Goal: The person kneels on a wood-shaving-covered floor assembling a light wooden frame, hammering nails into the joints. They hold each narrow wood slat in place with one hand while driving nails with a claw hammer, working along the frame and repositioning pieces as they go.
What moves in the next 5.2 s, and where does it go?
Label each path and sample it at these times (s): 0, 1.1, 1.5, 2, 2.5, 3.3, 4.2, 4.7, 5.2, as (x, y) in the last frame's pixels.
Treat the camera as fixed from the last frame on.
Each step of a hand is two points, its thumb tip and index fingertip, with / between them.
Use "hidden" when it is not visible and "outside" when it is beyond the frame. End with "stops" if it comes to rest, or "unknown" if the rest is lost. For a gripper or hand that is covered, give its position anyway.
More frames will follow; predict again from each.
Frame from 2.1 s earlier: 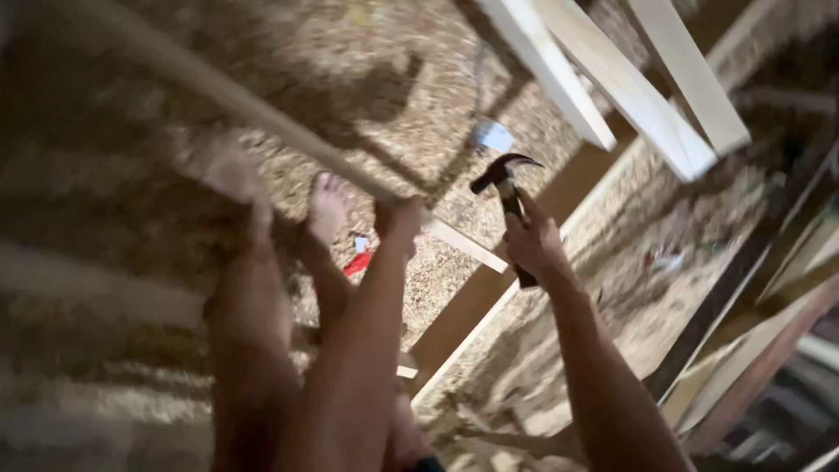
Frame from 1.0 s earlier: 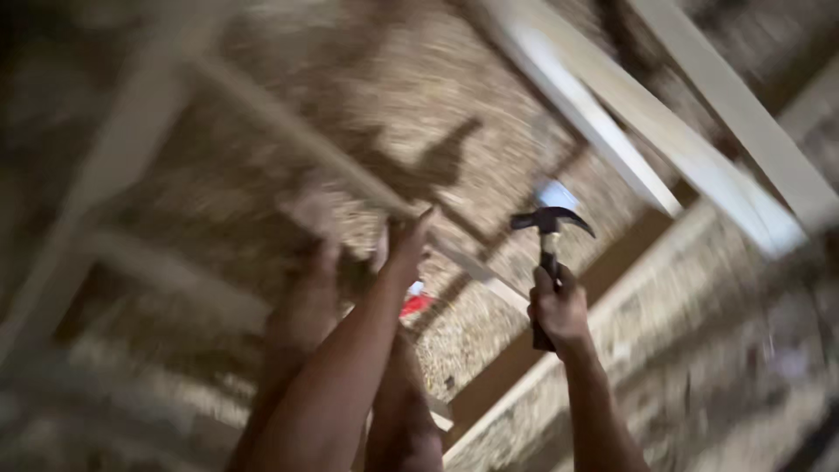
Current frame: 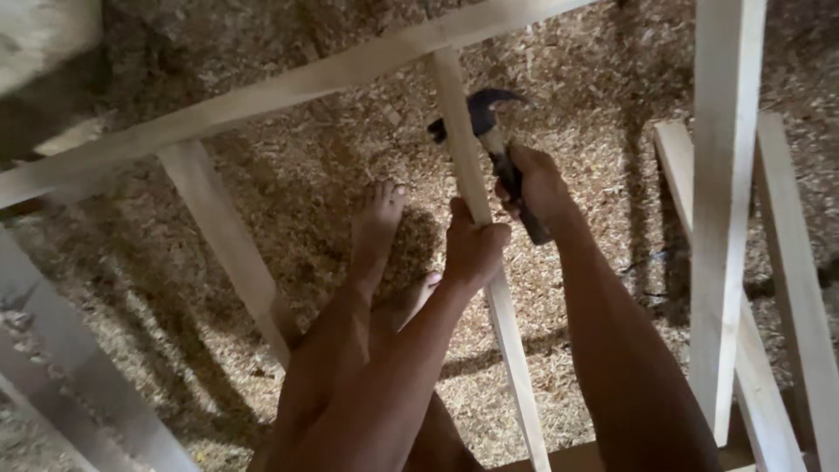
claw hammer: (496, 147) (415, 141) (462, 152) (573, 166) outside outside outside (634, 123) (546, 126)
narrow wooden slat: (490, 262) (494, 281) (494, 286) (498, 291) (508, 294) (513, 298) (509, 291) (504, 274) (495, 263)
left hand: (502, 232)/(480, 211) (405, 183)/(397, 182) (479, 187)/(457, 175) (521, 224)/(468, 193) (504, 173)/(507, 180) (520, 172)/(515, 177) (512, 179)/(507, 166) (503, 183)/(484, 167) (504, 191)/(488, 167)
right hand: (510, 132)/(495, 169) (440, 199)/(419, 127) (472, 217)/(480, 150) (568, 186)/(551, 187) outside outside outside (634, 129)/(625, 140) (554, 124)/(538, 137)

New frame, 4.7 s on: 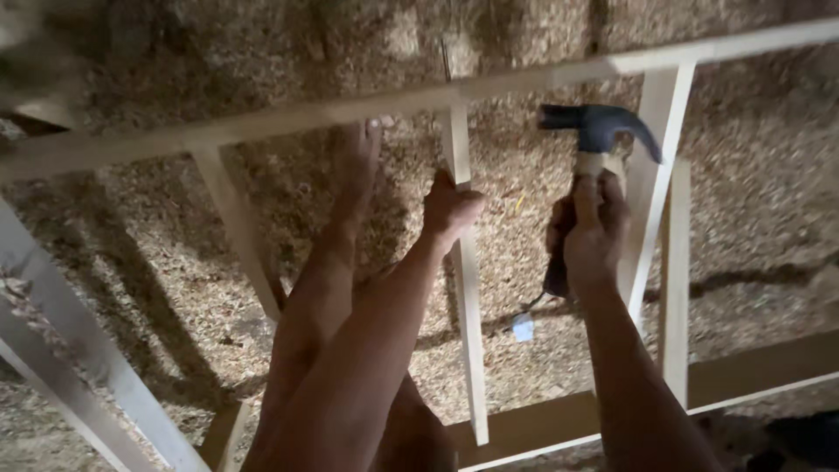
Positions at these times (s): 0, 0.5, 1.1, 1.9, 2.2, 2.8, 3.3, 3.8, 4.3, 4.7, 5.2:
claw hammer: (587, 170) (521, 158) (531, 198) (473, 173) (493, 166) (575, 43) (479, 17) outside outside outside outside
narrow wooden slat: (467, 269) (460, 260) (459, 257) (459, 257) (459, 263) (467, 277) (469, 286) (470, 290) (469, 289) (469, 286) (470, 293)
left hand: (475, 191)/(459, 173) (475, 200)/(464, 175) (468, 191)/(451, 173) (473, 215)/(448, 207) (476, 215)/(450, 201) (479, 155)/(450, 128) (491, 157)/(493, 150) (486, 160)/(490, 154) (480, 155)/(484, 148) (483, 154)/(483, 141) (485, 181)/(478, 181)
right hand: (587, 175)/(579, 181) (527, 158)/(513, 165) (532, 197)/(519, 202) (479, 150)/(463, 171) (507, 156)/(487, 167) (573, 60)/(578, 26) (504, 18)/(480, 2) outside outside outside outside

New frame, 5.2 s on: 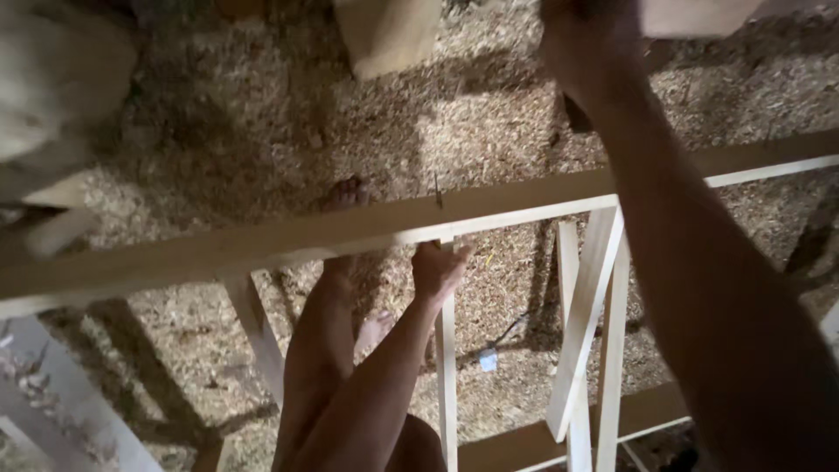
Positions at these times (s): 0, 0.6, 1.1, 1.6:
claw hammer: (574, 92) (460, 159) (458, 104) (581, 100)
right hand: (534, 16)/(534, 38) (481, 157)/(459, 145) (496, 137)/(480, 139) (552, 26)/outside

